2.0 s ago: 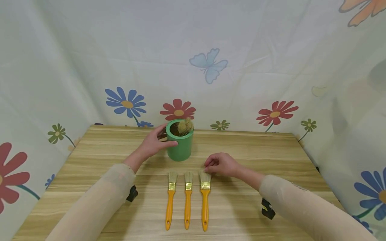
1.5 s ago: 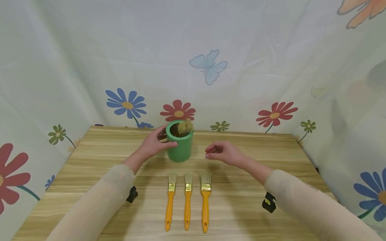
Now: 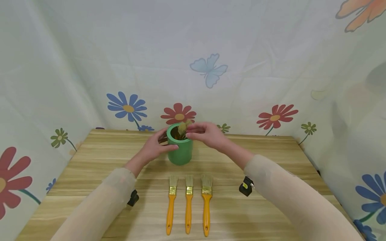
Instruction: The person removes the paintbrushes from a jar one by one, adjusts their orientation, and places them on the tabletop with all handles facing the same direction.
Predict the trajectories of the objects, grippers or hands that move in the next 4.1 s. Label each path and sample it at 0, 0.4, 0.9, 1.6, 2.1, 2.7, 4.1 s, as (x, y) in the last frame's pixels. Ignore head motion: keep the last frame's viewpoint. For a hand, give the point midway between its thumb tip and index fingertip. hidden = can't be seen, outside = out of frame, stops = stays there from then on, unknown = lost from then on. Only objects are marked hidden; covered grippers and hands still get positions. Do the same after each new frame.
narrow orange-handled paintbrush: hidden hidden (181, 134) (182, 133) (186, 129) (199, 123) (222, 179)
right hand: (184, 132) (183, 129) (179, 131) (181, 132) (190, 117) (210, 106) (219, 152)

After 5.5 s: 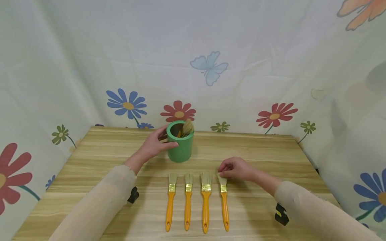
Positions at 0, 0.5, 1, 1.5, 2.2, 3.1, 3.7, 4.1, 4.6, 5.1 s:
wide orange-handled paintbrush: (186, 129) (186, 129) (186, 129) (186, 129) (186, 129) (186, 129) (185, 127) (183, 126) (180, 126) (177, 125)
right hand: (215, 173) (214, 172) (215, 172) (214, 162) (205, 142) (189, 132) (186, 128) (184, 125) (181, 123) (178, 121)

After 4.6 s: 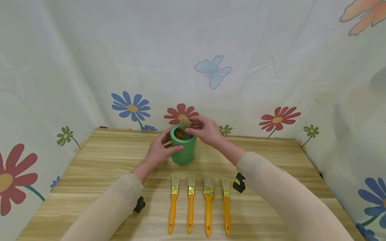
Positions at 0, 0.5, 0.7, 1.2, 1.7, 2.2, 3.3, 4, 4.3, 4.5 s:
wide orange-handled paintbrush: (183, 128) (180, 128) (180, 128) (183, 127) (185, 121) (197, 114) (219, 153) (235, 180) (238, 188) (240, 193)
right hand: (184, 125) (181, 124) (182, 123) (185, 117) (191, 105) (207, 96) (225, 130) (235, 152) (236, 160) (236, 163)

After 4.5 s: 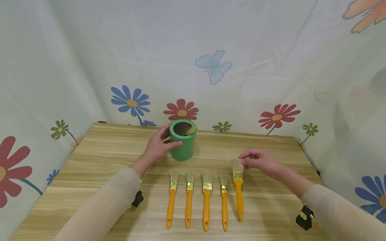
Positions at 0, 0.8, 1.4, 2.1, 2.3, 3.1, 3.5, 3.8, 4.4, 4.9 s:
wide orange-handled paintbrush: (239, 189) (242, 199) stops
right hand: (235, 160) (236, 170) (238, 171) (235, 158) (231, 153) (208, 127) (199, 124) (194, 124) (187, 129) (186, 128)

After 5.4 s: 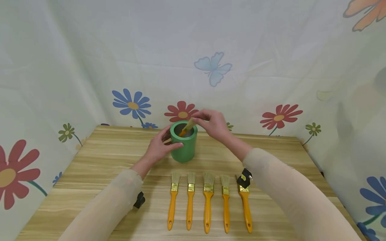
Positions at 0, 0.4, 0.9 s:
narrow orange-handled paintbrush: (187, 129) (189, 124) (204, 116)
right hand: (189, 119) (195, 109) (213, 96)

